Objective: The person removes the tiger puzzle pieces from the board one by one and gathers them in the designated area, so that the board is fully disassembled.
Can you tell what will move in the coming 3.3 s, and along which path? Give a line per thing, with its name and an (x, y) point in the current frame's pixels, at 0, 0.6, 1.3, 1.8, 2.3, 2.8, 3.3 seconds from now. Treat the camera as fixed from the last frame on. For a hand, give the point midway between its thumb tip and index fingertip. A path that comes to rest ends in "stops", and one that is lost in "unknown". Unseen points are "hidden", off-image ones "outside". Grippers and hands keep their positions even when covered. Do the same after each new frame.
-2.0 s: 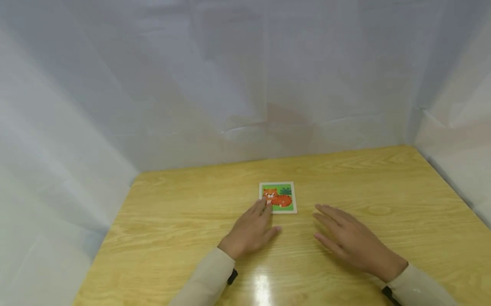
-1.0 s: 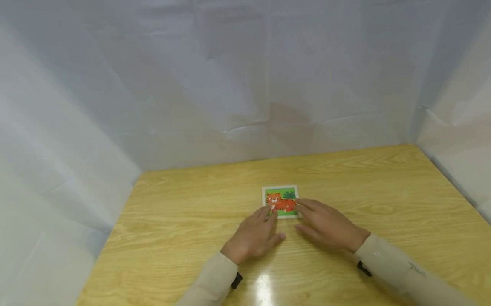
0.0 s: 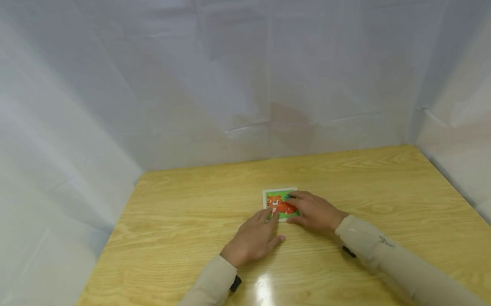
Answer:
left hand: (273, 221) (263, 208) (262, 195) stops

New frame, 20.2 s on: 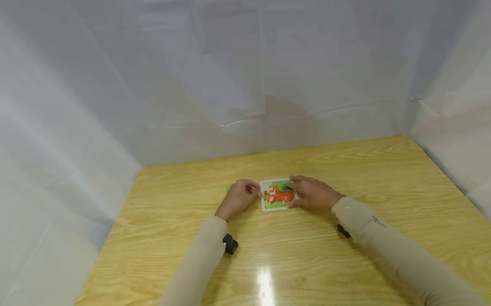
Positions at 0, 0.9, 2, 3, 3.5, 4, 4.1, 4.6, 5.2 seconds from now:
tiger face puzzle piece: (269, 195) (269, 195) (269, 195) (269, 194) (269, 194) (269, 193) (269, 193) (269, 194) (259, 194)

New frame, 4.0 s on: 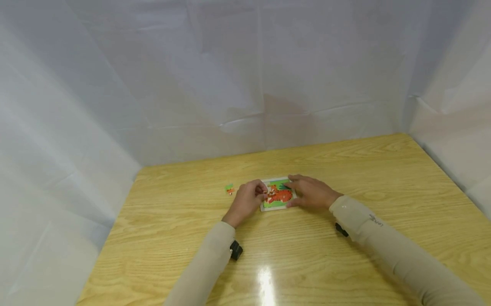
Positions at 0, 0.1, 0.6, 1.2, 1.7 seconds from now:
tiger face puzzle piece: (269, 192) (268, 192) (269, 193) (258, 193) (241, 195)
left hand: (260, 193) (260, 193) (259, 193) (251, 191) (233, 193)

